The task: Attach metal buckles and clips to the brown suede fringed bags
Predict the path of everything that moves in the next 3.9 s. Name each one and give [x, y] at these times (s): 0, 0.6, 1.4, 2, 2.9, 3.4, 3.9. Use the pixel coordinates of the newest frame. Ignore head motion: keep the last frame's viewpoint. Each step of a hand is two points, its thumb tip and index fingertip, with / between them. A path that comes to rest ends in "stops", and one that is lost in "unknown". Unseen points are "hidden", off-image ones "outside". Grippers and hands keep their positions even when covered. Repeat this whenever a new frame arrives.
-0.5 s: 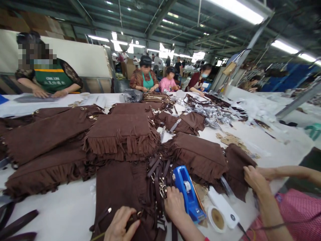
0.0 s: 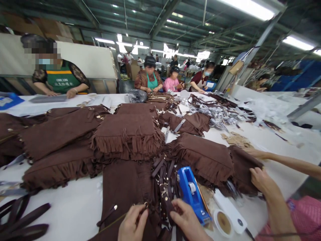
brown suede fringed bag with gold zipper: [122, 232] outside outside outside outside outside outside
brown wrist strap with metal clip: [171, 211] outside [147, 239] outside [152, 207] [150, 211] [157, 222]
left hand: [145, 211]/[146, 208] [131, 211]/[129, 211] [142, 224]/[145, 226] [149, 230]/[148, 238] [146, 207]/[146, 211] [145, 206]/[145, 213] outside/[86, 237]
right hand: [171, 213]/[169, 213] outside/[156, 232] outside/[145, 239] outside [156, 205]/[153, 207] [154, 215]/[150, 214] [157, 229]/[155, 211]

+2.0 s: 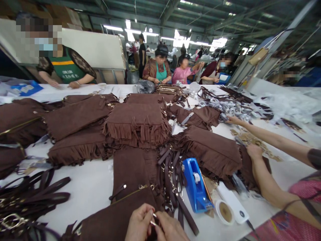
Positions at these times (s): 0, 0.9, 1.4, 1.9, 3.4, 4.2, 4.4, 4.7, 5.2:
brown suede fringed bag with gold zipper: [116, 220] [124, 218] [124, 219] [129, 226] [123, 230] [117, 237] [117, 237] [117, 240] [123, 238]
brown wrist strap with metal clip: [153, 224] [157, 190] [156, 193] [162, 202] hidden hidden hidden hidden hidden
left hand: [155, 208]/[154, 215] [152, 189]/[152, 193] [151, 188]/[151, 194] [110, 218]/[101, 207] [113, 209]/[114, 197] [121, 214]/[123, 202] [120, 214]/[122, 201] [121, 212]/[121, 198] [123, 209]/[126, 196]
right hand: [158, 228]/[152, 220] [161, 189]/[159, 191] [160, 197]/[156, 196] [162, 208]/[161, 193] unknown

